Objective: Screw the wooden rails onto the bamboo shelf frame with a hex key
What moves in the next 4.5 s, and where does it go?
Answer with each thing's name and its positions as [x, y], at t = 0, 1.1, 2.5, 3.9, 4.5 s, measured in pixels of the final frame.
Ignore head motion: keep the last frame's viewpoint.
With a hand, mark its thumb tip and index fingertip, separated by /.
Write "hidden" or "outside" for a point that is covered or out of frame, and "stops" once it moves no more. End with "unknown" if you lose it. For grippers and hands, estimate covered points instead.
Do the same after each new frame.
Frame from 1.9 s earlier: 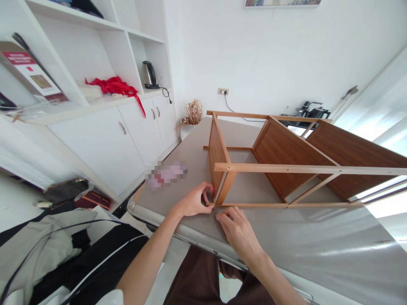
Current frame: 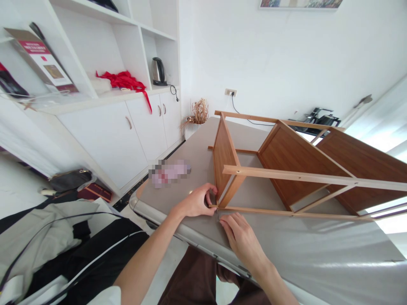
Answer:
small metal hex key: [219, 217] [218, 215] [217, 214] [211, 212] [222, 214]
right hand: [225, 222]/[221, 225] [223, 219]/[218, 223] [221, 217]/[221, 219] [219, 217]/[217, 214] [224, 216]/[226, 211]

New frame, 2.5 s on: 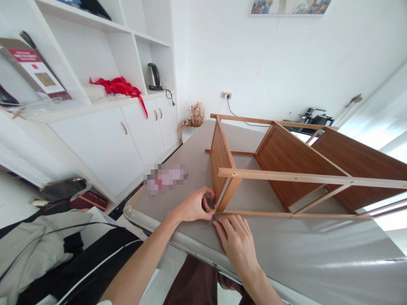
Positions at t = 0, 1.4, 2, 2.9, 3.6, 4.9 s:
right hand: [219, 223]/[219, 224] [216, 222]/[215, 219] [222, 222]/[224, 216] [221, 224]/[221, 222] [216, 226]/[219, 219] [217, 226]/[214, 222]

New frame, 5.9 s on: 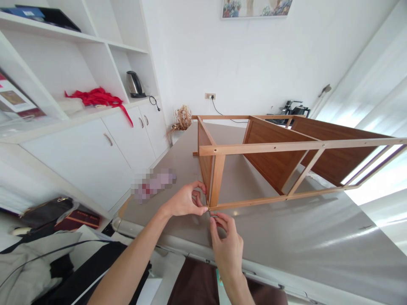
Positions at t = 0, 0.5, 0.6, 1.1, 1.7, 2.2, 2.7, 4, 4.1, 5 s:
small metal hex key: [212, 216] [201, 220] [199, 220] [202, 214] [213, 218] [204, 218] [204, 217] [212, 220] [212, 220] [210, 217]
right hand: [213, 221]/[216, 217] [207, 224]/[206, 221] [206, 224]/[207, 217] [209, 220]/[207, 217] [216, 222]/[215, 217] [206, 225]/[203, 220] [209, 221]/[208, 216] [217, 222]/[220, 219] [215, 222]/[221, 223] [215, 220]/[213, 220]

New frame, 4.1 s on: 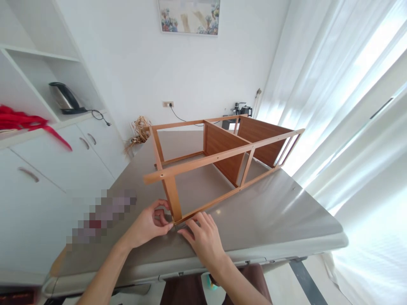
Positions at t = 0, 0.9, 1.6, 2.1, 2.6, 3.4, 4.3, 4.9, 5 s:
small metal hex key: [177, 229] [176, 227] hidden hidden hidden [186, 178] [166, 179] [167, 174] [166, 174]
small metal screw: [290, 188] [290, 188] [290, 188] [290, 188] [292, 190] [175, 187] [151, 182] stops
left hand: [173, 223]/[170, 208] [170, 227]/[168, 211] [171, 226]/[169, 213] [174, 224]/[170, 214] [173, 224]/[169, 215] [139, 183]/[145, 175] [150, 196]/[161, 172] [150, 191]/[161, 173] [153, 192]/[161, 175]
right hand: [181, 230]/[187, 229] [182, 229]/[180, 230] [182, 231]/[181, 230] [256, 209]/[249, 201] [295, 190]/[295, 190] [187, 195]/[177, 183] [163, 191]/[155, 190] [161, 186]/[160, 188] [160, 186]/[158, 187]

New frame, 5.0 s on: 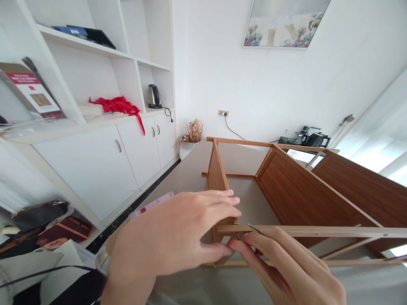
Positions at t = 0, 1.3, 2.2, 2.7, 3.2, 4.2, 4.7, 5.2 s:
small metal hex key: [256, 229] [257, 248] [243, 251] [243, 251] [238, 247] [246, 254] [247, 251] [239, 244]
left hand: [230, 245]/[243, 222] [244, 238]/[240, 247] [237, 235]/[241, 241] [236, 237]/[242, 244] [220, 240]/[242, 230] [216, 251]/[241, 222] [217, 257]/[241, 224] [217, 251]/[241, 221]
right hand: [244, 244]/[243, 246] [266, 267]/[260, 262] [264, 261]/[252, 264] [261, 255]/[249, 258] [247, 269]/[233, 263] [242, 256]/[243, 236] [254, 254]/[255, 238] [241, 259]/[237, 251]

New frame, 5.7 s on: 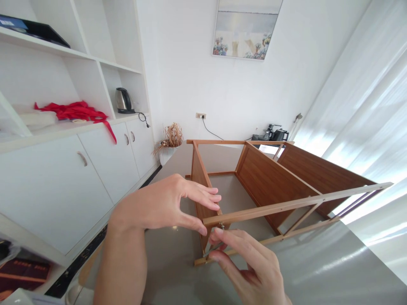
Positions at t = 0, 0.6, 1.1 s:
right hand: [218, 253]/[214, 235] [224, 236]/[232, 221] [236, 237]/[236, 228]

